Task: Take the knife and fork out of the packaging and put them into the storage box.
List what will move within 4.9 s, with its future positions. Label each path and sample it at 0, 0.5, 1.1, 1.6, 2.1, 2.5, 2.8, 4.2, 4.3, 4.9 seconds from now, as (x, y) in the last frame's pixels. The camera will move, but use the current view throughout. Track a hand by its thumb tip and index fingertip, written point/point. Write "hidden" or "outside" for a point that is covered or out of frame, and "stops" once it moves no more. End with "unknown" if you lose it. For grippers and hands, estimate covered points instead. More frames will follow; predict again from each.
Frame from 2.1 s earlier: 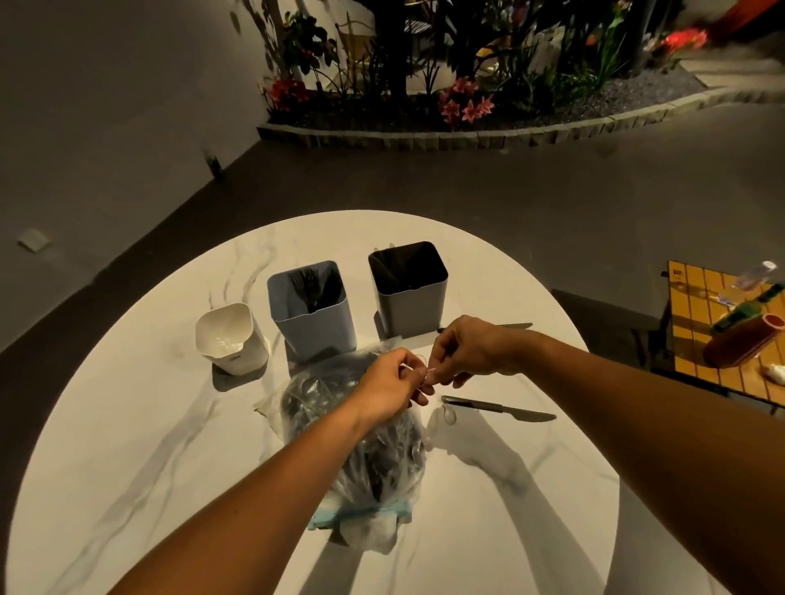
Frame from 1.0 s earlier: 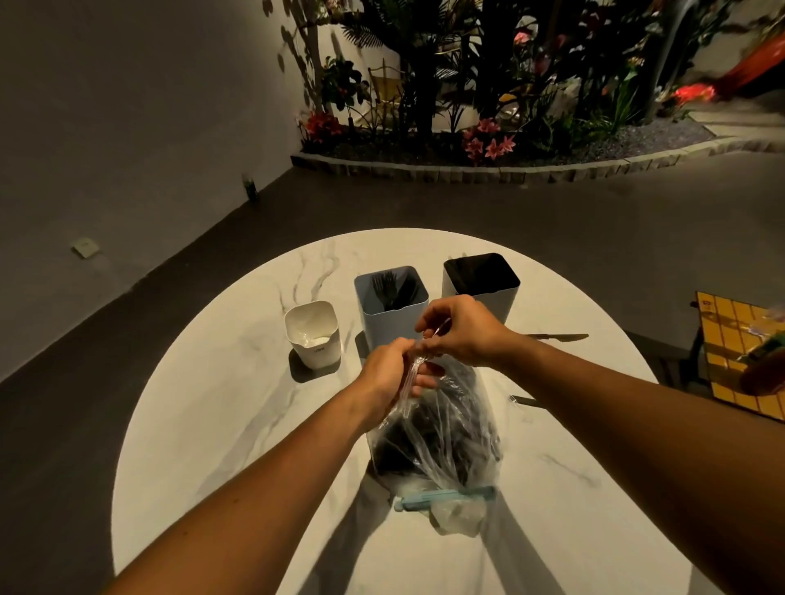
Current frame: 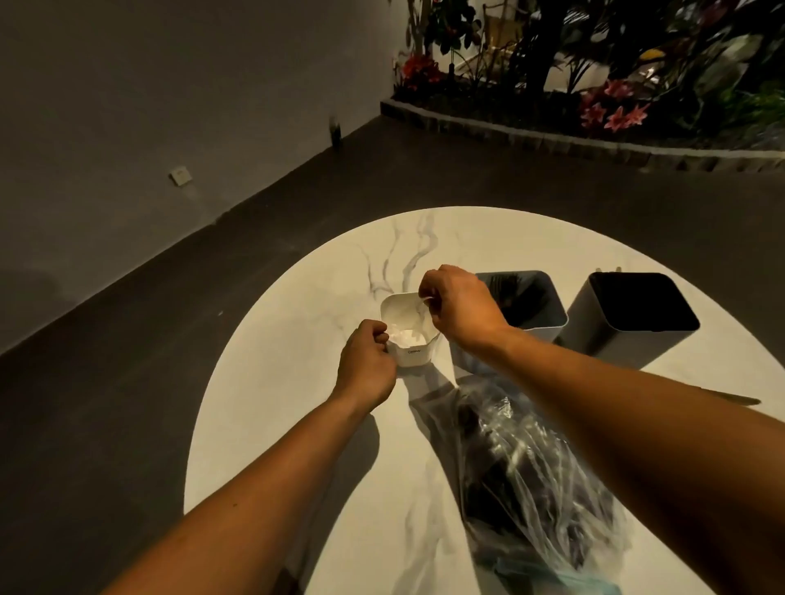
dark plastic knife: (660, 472) (660, 472) (660, 472) (660, 472) (654, 481) (635, 477) (635, 467) (637, 412) (636, 407) (622, 397)
dark plastic knife: (718, 395) (718, 395) (718, 395) (718, 395) (718, 395) (718, 395) (718, 395) (681, 387) stops
small clear plastic spoon: (420, 314) (406, 329) hidden hidden hidden hidden hidden hidden hidden hidden
small clear plastic spoon: (649, 439) (649, 439) (649, 439) (649, 439) (649, 439) (649, 439) (649, 439) hidden hidden (646, 385)
left hand: (385, 352)/(386, 324) (378, 336)/(382, 313) (523, 363)/(534, 358) (672, 452)/(683, 445) (651, 465)/(664, 454) (637, 455)/(654, 439) (672, 440)/(671, 435) (683, 399)/(669, 401) (693, 398)/(666, 400) (679, 390)/(659, 394)
right hand: (431, 299)/(421, 295) (425, 320)/(415, 311) (560, 371)/(551, 369) (740, 460)/(724, 452) (762, 527)/(750, 501) (733, 498)/(730, 482) (732, 480)/(735, 468) (740, 413)/(724, 390) (725, 416)/(720, 386) (699, 411)/(696, 385)

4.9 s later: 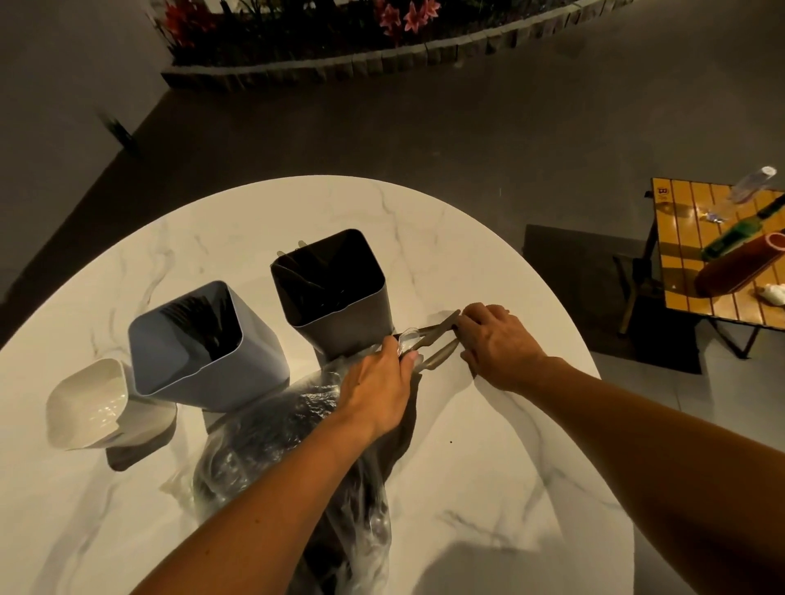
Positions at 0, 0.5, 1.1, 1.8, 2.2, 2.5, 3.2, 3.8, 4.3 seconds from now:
dark plastic knife: (421, 343) (425, 340) (423, 352) (382, 333) (370, 321) (359, 315) (342, 302) (347, 229) hidden
dark plastic knife: (435, 328) (440, 370) (421, 412) (377, 423) (345, 388) (323, 368) (297, 336) (298, 243) hidden
small clear plastic spoon: hidden hidden hidden (328, 410) (294, 397) (281, 391) (259, 346) (199, 312) (209, 307)
small clear plastic spoon: (406, 341) (405, 344) (403, 375) (344, 383) (320, 364) (309, 359) (288, 326) (234, 301) (241, 297)
left hand: (412, 348)/(403, 356) (409, 356)/(397, 358) (401, 393)/(393, 398) (325, 417)/(329, 442) (294, 408)/(305, 430) (284, 399)/(292, 434) (256, 358)/(277, 383) (200, 326)/(224, 340) (212, 321)/(232, 333)
right hand: (454, 349)/(450, 320) (463, 369)/(467, 361) (444, 412)/(437, 409) (407, 406)/(402, 387) (351, 357)/(362, 321) (343, 346)/(334, 326) (298, 296)/(289, 283) (280, 165)/(278, 149) (283, 260)/(287, 233)

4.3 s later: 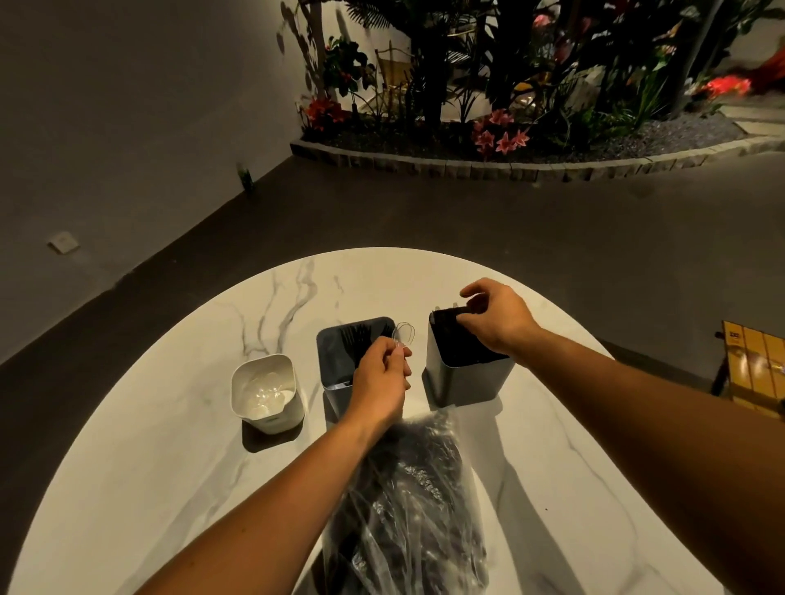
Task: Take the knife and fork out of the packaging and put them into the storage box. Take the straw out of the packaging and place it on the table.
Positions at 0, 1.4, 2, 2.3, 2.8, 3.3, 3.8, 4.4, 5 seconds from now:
clear plastic bag of cutlery: (408, 509) (408, 509) (408, 509) (408, 509) (408, 509) (408, 509) (408, 509) (402, 552) (401, 544)
light blue sealing clip: outside outside outside outside outside outside outside outside (392, 586)
small clear plastic spoon: (401, 335) (251, 398) hidden hidden hidden hidden hidden hidden hidden
small clear plastic spoon: (405, 334) (254, 397) hidden hidden hidden hidden hidden hidden hidden
left hand: (397, 346)/(409, 358) (208, 411)/(223, 388) (229, 400)/(241, 377) (256, 413)/(268, 403) (304, 470)/(317, 462) (365, 499)/(373, 494) (373, 523)/(374, 514) outside (362, 571)/(375, 577)
right hand: (456, 314)/(459, 295) (266, 384)/(254, 383) (287, 382)/(281, 371) (328, 404)/(320, 391) (388, 462)/(381, 438) (424, 492)/(420, 486) (426, 522)/(436, 512) outside (408, 589)/(411, 576)

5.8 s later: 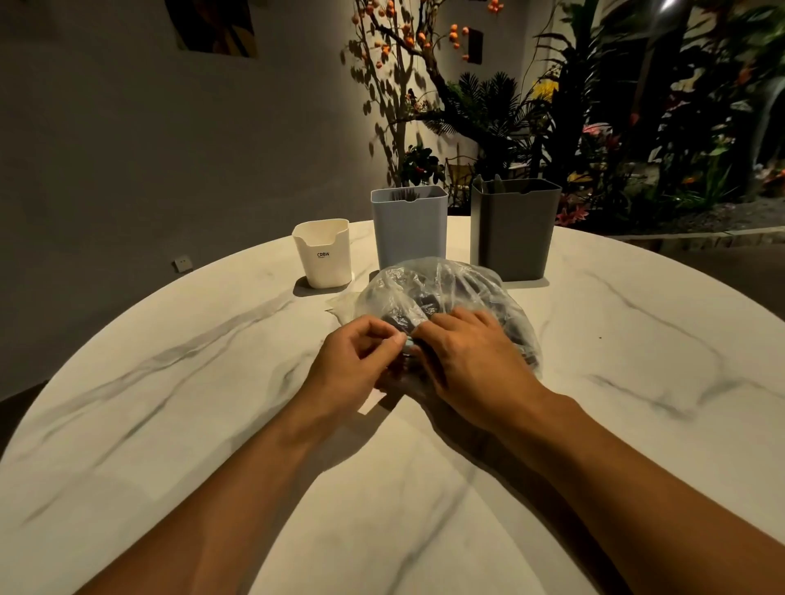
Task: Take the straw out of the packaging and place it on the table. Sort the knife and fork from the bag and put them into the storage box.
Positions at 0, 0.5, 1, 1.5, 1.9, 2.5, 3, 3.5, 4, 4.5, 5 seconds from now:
clear plastic bag of cutlery: (442, 307) (446, 310) (446, 309) (430, 337) (447, 331) (447, 331) (447, 331) (447, 331) (447, 331) (446, 319) (429, 325)
light blue sealing clip: (411, 343) (404, 339) (396, 335) (432, 335) (427, 312) (433, 305) (374, 301) (235, 347) (167, 372) (151, 390) (151, 390)
left hand: (397, 332)/(401, 338) (394, 324)/(412, 346) (383, 311)/(408, 335) (371, 315)/(396, 321) (356, 293)/(377, 289) (422, 313)/(408, 294) (368, 319)/(349, 300) (242, 355)/(221, 348) (179, 391)/(154, 362) (375, 369)/(370, 331) (455, 341)/(441, 321)
right hand: (395, 364)/(406, 341) (391, 374)/(398, 340) (392, 348)/(390, 320) (477, 284)/(471, 303) (479, 273)/(460, 299) (483, 266)/(473, 270) (384, 350)/(382, 326) (254, 371)/(245, 324) (178, 392)/(174, 356) (358, 340)/(355, 335) (464, 300)/(454, 299)

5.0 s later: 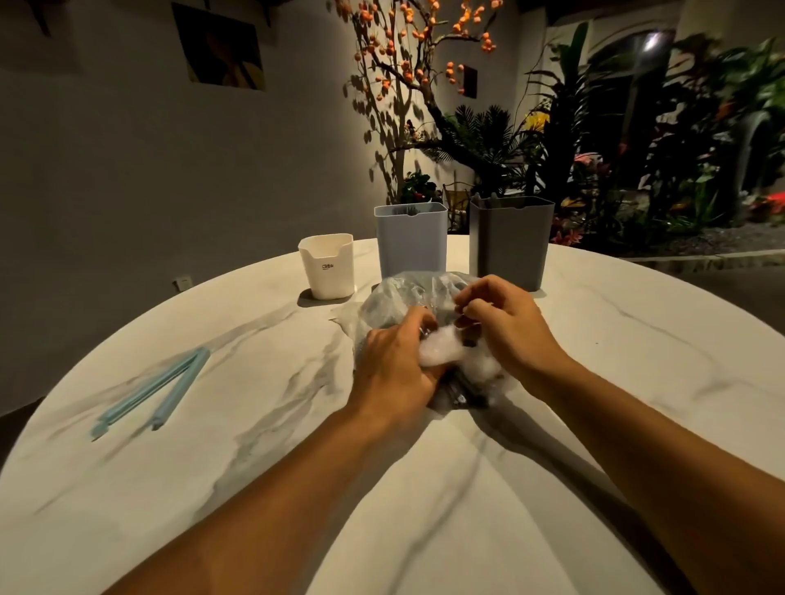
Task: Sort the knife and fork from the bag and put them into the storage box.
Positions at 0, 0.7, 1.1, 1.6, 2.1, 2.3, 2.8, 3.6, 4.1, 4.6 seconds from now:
clear plastic bag of cutlery: (432, 331) (431, 342) (427, 335) (444, 349) (435, 347) (424, 351) (435, 341) (427, 341) (427, 341) (434, 340)
left hand: (458, 340)/(444, 322) (396, 338)/(373, 344) (447, 400)/(441, 372) (430, 328)/(421, 332) (433, 421)/(435, 387) (410, 335)/(407, 336) (408, 336)/(401, 293) (392, 329)/(374, 348) (399, 361)/(375, 288) (404, 363)/(407, 317)
right hand: (465, 303)/(456, 302) (449, 374)/(460, 364) (451, 355)/(449, 358) (493, 291)/(498, 280) (439, 421)/(441, 408) (436, 418)/(431, 394) (454, 403)/(430, 321) (440, 384)/(438, 310) (421, 341)/(409, 301) (419, 377)/(406, 320)

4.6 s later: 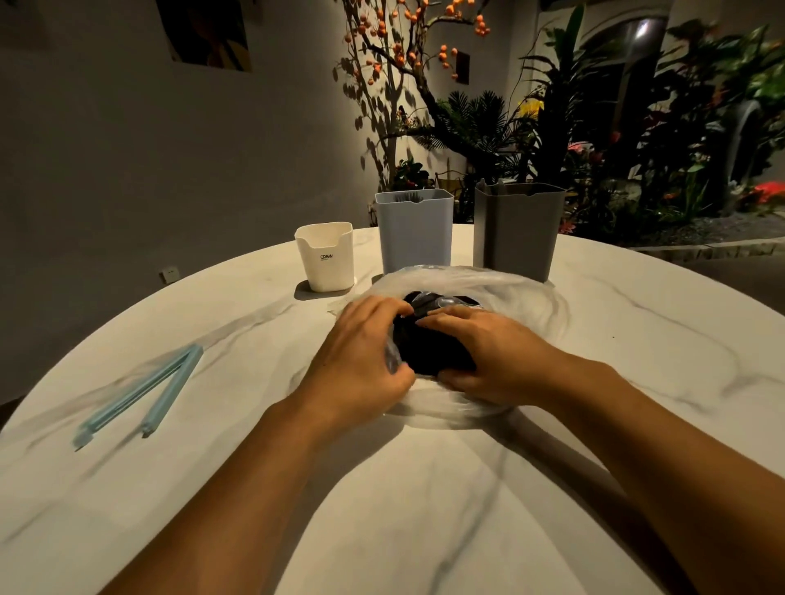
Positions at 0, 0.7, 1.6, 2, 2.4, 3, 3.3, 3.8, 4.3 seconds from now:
clear plastic bag of cutlery: (448, 337) (455, 344) (463, 336) (465, 338) (454, 359) stops
bunch of dark plastic forks: hidden hidden hidden hidden (404, 329) (450, 267) (422, 245) (361, 294) (361, 312)
left hand: (414, 361)/(417, 312) (431, 362)/(422, 304) (403, 344)/(400, 299) (396, 342)/(396, 308) (424, 334)/(398, 289) (413, 302)/(404, 295) (358, 270)/(364, 269) (358, 280)/(380, 269) (353, 258)/(380, 282)
right hand: (429, 376)/(414, 315) (443, 357)/(435, 329) (412, 367)/(396, 327) (416, 364)/(400, 328) (420, 355)/(405, 310) (497, 222)/(491, 210) (504, 227)/(492, 222) (423, 303)/(419, 294) (405, 340)/(386, 330)

